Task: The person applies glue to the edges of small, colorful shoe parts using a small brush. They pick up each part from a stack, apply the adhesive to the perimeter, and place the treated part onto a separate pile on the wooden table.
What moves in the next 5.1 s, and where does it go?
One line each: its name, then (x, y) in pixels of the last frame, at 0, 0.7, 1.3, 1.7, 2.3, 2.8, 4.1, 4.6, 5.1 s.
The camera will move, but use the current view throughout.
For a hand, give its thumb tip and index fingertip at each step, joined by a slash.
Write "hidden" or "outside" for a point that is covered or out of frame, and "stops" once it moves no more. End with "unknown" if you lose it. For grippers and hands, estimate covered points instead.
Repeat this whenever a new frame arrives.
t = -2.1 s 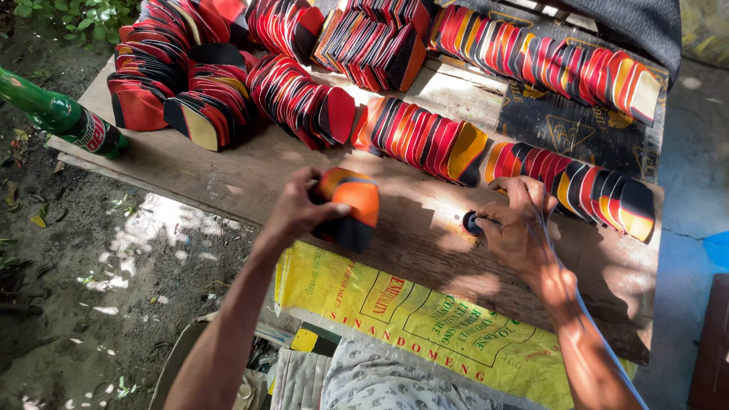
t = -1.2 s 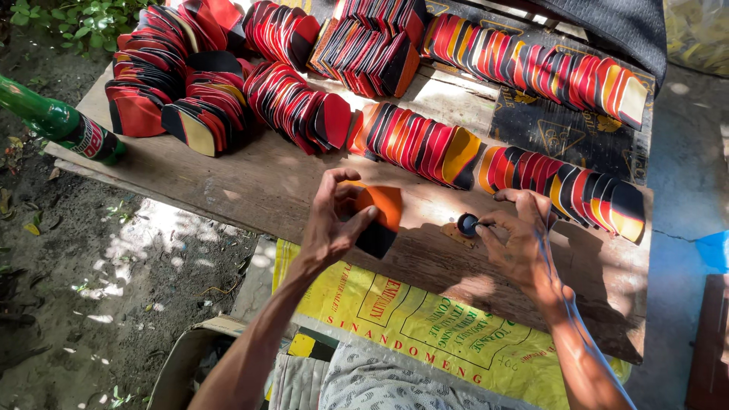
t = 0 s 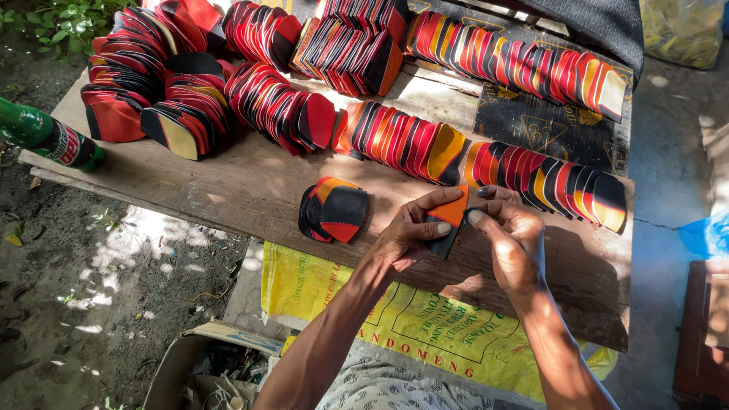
orange and black shoe part: (447, 220) (447, 221) (448, 231) (447, 231) (446, 228) (447, 215) (431, 191) (461, 196) (458, 193)
left hand: (446, 227)/(457, 192) (442, 231)/(458, 196) (440, 243)/(458, 211) (437, 243)/(457, 211) (439, 239)/(458, 208) (440, 223)/(455, 192) (423, 211)/(436, 170) (454, 212)/(465, 174) (451, 212)/(461, 173)
right hand: (474, 221)/(470, 216) (475, 225)/(467, 218) (484, 218)/(478, 213) (486, 212)/(481, 207) (486, 210)/(478, 206) (469, 227)/(466, 218) (474, 214)/(480, 206) (487, 212)/(479, 207) (472, 225)/(469, 217)

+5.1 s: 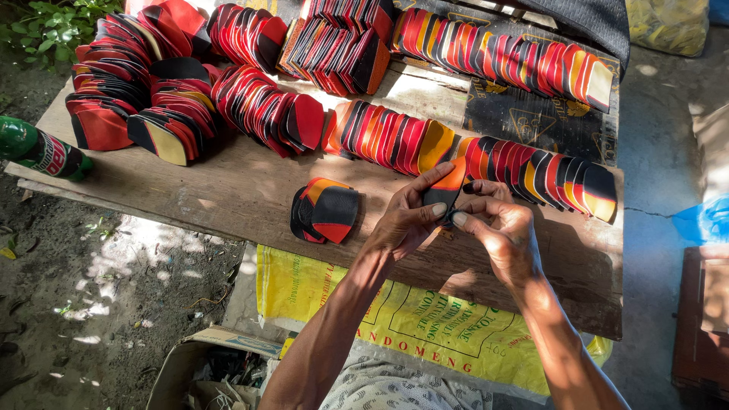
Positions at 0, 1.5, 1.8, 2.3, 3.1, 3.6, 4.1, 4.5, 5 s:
small glue brush: (453, 214) (475, 192) (476, 190) (454, 212) (458, 202) (448, 210) (446, 217) (451, 214) (468, 206)
orange and black shoe part: (444, 189) (445, 210) (441, 213) (423, 77) (410, 81) (394, 90) stops
black shoe part with red corner: (335, 214) (335, 214) (335, 214) (335, 214) (335, 214) (335, 214) (338, 215) (399, 206) (439, 205)
left hand: (439, 208)/(448, 169) (429, 233)/(453, 192) (422, 235)/(447, 197) (417, 96)/(420, 64) (397, 80)/(405, 63) (322, 236)/(341, 184) (329, 223)/(338, 189) (395, 214)/(396, 190) (435, 218)/(442, 186)
right hand: (460, 220)/(457, 212) (480, 197)/(477, 191) (480, 194)/(476, 190) (453, 221)/(460, 213) (459, 209)/(464, 201) (453, 213)/(444, 209) (451, 220)/(449, 215) (458, 221)/(457, 210) (474, 214)/(473, 207)

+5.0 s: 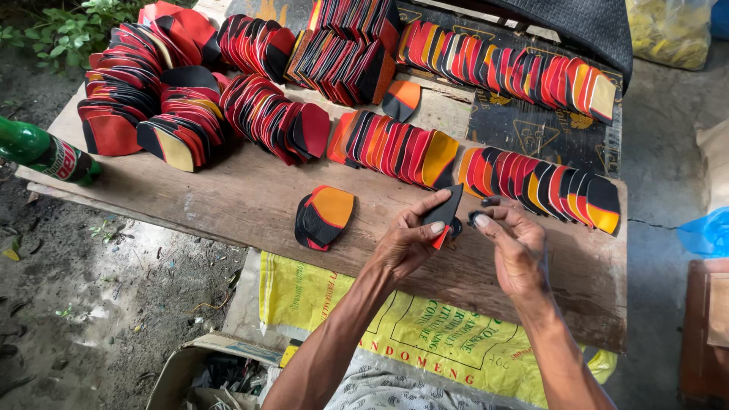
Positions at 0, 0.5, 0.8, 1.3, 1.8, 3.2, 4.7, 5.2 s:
small glue brush: (474, 215) (465, 223) (464, 224) (458, 233) (473, 212) (482, 211) (469, 221) (485, 204)
black shoe part with red corner: (444, 214) (454, 210) (453, 208) (448, 203) (452, 220) (451, 230) (449, 220) (453, 229)
left hand: (441, 227)/(448, 195) (448, 224)/(456, 190) (449, 223)/(456, 190) (446, 217)/(451, 184) (445, 234)/(456, 202) (440, 245)/(456, 213) (446, 233)/(457, 199) (445, 244)/(461, 210)
right hand: (480, 223)/(479, 217) (469, 231)/(468, 226) (467, 233)/(466, 225) (462, 242)/(461, 234) (479, 218)/(479, 213) (487, 220)/(485, 219) (475, 229)/(472, 223) (493, 209)/(492, 204)

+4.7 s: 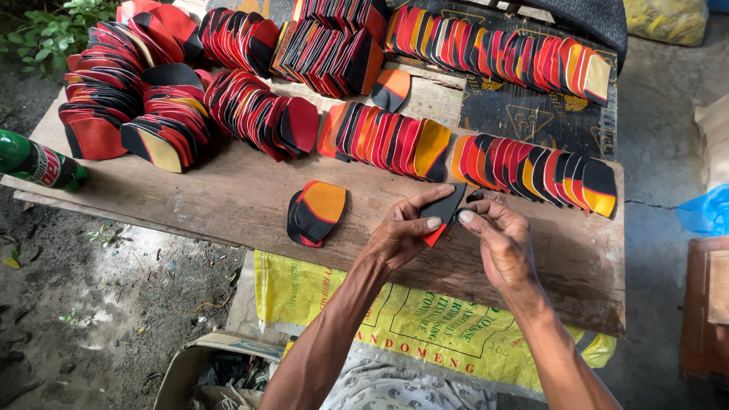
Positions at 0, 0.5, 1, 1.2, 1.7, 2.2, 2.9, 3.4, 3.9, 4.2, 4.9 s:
small glue brush: (460, 212) (476, 194) (461, 206) (458, 209) (455, 215) (461, 208) (451, 210) (443, 215) (444, 216) (451, 211) (458, 208)
black shoe part with red corner: (441, 212) (445, 221) (443, 198) (442, 198) (430, 157) (408, 78) (394, 90) stops
yellow and black shoe part: (321, 210) (321, 210) (321, 210) (321, 210) (321, 210) (321, 210) (321, 210) (327, 208) (324, 199) (381, 208) (441, 203)
left hand: (437, 225)/(448, 190) (437, 237)/(452, 201) (439, 219)/(449, 177) (439, 220)/(448, 177) (424, 177)/(426, 133) (403, 75)/(404, 60) (332, 197)/(339, 150) (311, 230)/(324, 180) (321, 203)/(313, 169) (380, 216)/(382, 190) (437, 217)/(444, 183)
right hand: (466, 220)/(463, 215) (484, 199)/(483, 194) (469, 212)/(466, 208) (463, 217)/(461, 211) (458, 226)/(462, 219) (467, 215)/(470, 208) (459, 214)/(454, 206) (447, 217)/(444, 214) (448, 221)/(446, 214) (453, 217)/(455, 208) (463, 215)/(462, 211)

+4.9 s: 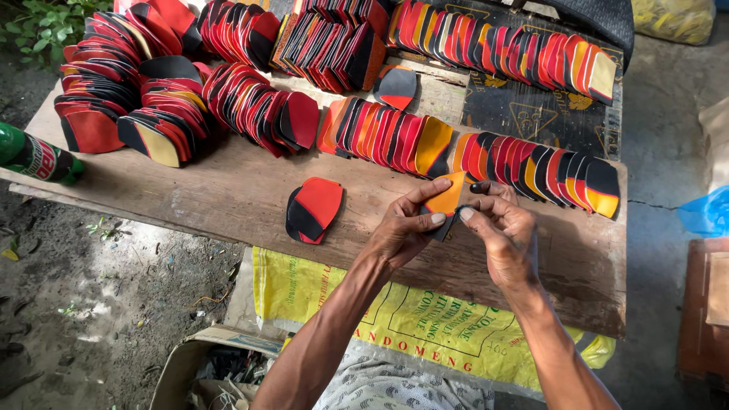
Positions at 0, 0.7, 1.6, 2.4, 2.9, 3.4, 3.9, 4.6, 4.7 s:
small glue brush: (461, 210) (472, 198) (475, 196) (456, 213) (454, 217) (469, 199) (465, 209) stops
yellow and black shoe part: (443, 204) (447, 213) (442, 218) (443, 198) (443, 195) (449, 197) (446, 201) (416, 118) (413, 67)
left hand: (439, 218)/(447, 184) (438, 231)/(452, 193) (428, 236)/(448, 200) (438, 216)/(448, 176) (440, 210)/(447, 173) (444, 217)/(455, 176) (439, 220)/(451, 180) (398, 138)/(414, 105) (407, 73)/(409, 42)
right hand: (466, 217)/(465, 213) (478, 207)/(476, 205) (485, 202)/(480, 200) (460, 220)/(458, 217) (454, 225)/(453, 219) (474, 205)/(474, 203) (471, 216)/(470, 209) (467, 217)/(471, 209) (466, 220)/(470, 214)

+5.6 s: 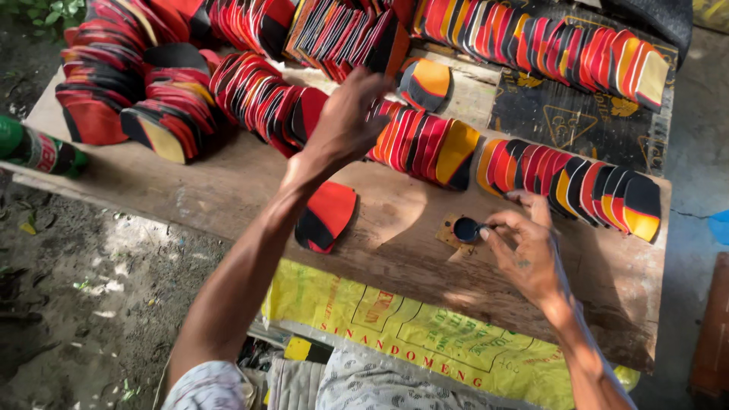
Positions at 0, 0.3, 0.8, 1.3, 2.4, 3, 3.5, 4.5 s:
small glue brush: (482, 227) (463, 228) (463, 232) (471, 227) (486, 216) (482, 224) (481, 224) (469, 235)
red and black shoe part: (327, 213) (327, 213) (327, 220) (422, 228) (454, 237) (452, 241) (451, 241) (456, 219)
left hand: (386, 119)/(387, 92) (322, 234)/(327, 184) (326, 218)/(326, 182) (424, 233)/(430, 195) (450, 246)/(462, 203) (442, 253)/(459, 209) (444, 256)/(459, 209) (452, 239)/(457, 186)
right hand: (484, 233)/(485, 222) (469, 233)/(467, 223) (467, 238)/(466, 232) (471, 237)/(478, 229) (492, 223)/(490, 218) (490, 231)/(488, 228) (489, 229)/(489, 226) (475, 243)/(474, 239)

